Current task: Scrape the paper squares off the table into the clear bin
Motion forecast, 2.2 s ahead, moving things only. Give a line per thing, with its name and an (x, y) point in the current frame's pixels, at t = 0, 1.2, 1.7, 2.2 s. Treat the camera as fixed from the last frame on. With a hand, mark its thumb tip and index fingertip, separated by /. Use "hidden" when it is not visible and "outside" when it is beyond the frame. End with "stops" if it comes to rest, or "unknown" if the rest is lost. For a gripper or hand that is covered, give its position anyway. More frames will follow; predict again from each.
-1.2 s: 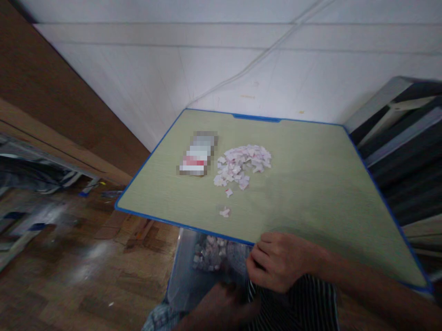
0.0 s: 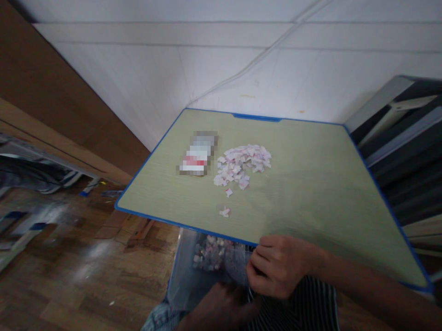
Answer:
clear scraper with dark red handle: (240, 265) (255, 206) (245, 208) (265, 200)
small pale pink paper square: (225, 212) (225, 212) (225, 214) (247, 217)
right hand: (252, 269)/(251, 270) (254, 207)/(257, 211) (246, 210)/(250, 213) (264, 205)/(275, 207)

